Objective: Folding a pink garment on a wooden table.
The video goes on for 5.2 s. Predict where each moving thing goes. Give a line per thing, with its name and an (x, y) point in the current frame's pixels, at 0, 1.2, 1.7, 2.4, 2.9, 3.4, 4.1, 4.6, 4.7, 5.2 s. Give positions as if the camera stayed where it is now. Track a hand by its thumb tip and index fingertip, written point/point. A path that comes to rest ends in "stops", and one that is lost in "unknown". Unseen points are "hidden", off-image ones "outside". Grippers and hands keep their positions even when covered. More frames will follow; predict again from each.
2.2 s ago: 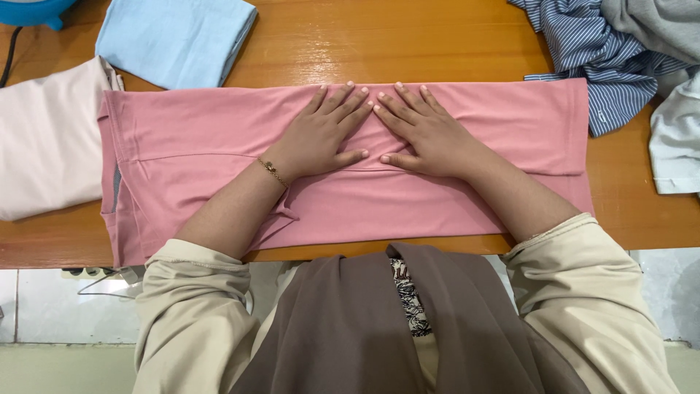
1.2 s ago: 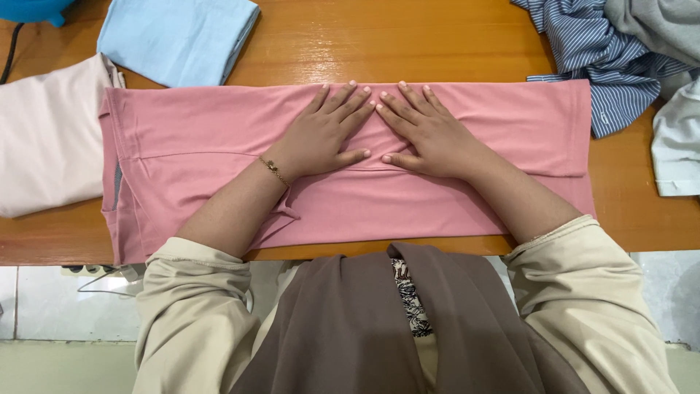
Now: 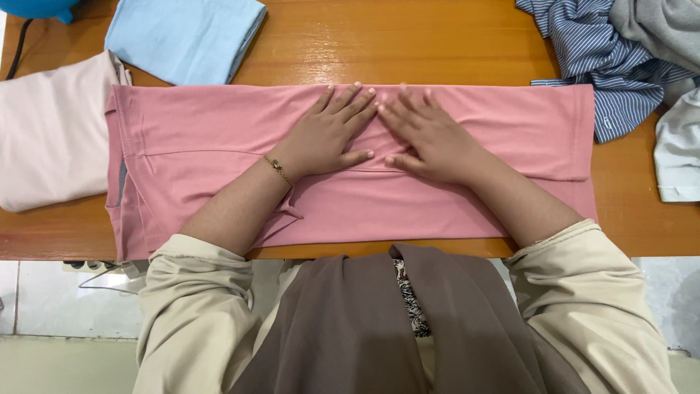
right hand: (384, 161)/(381, 104) (392, 141)/(405, 88) (386, 158)/(382, 106) (384, 159)/(381, 104) (397, 127)/(409, 82) (387, 159)/(378, 111) (390, 144)/(398, 91) (385, 161)/(377, 113) stops

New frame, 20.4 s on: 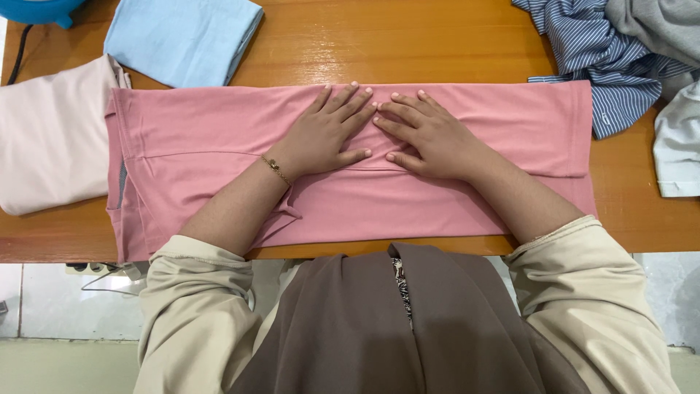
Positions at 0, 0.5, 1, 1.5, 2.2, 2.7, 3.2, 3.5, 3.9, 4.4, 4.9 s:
right hand: (386, 158)/(376, 118) (386, 158)/(376, 118) (386, 157)/(377, 118) (387, 158)/(376, 118) (385, 158)/(376, 118) (385, 158)/(376, 119) (386, 158)/(375, 118) (385, 158)/(376, 119) (386, 159)/(376, 119) (387, 151)/(390, 96) (388, 143)/(395, 86)

